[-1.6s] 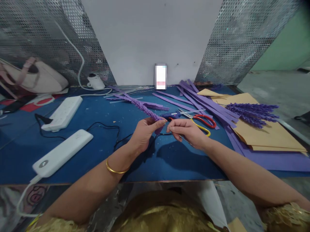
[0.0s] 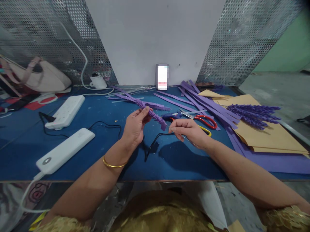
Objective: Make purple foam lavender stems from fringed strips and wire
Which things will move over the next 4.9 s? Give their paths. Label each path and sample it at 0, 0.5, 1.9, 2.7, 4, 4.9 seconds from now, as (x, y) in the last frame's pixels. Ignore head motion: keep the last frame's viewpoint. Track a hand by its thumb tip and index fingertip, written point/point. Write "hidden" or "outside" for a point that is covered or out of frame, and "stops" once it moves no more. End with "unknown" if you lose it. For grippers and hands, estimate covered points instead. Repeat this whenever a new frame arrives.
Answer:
left hand: (153, 106)/(150, 110) (141, 99)/(139, 104) (160, 112)/(158, 113) (161, 117)/(159, 118) (153, 106)/(151, 112) (164, 116)/(160, 122)

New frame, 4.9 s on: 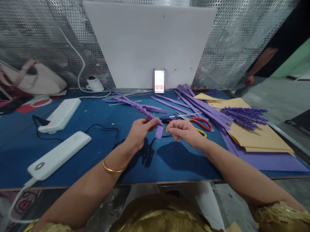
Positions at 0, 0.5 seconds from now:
left hand: (161, 119)/(157, 124) (152, 112)/(151, 115)

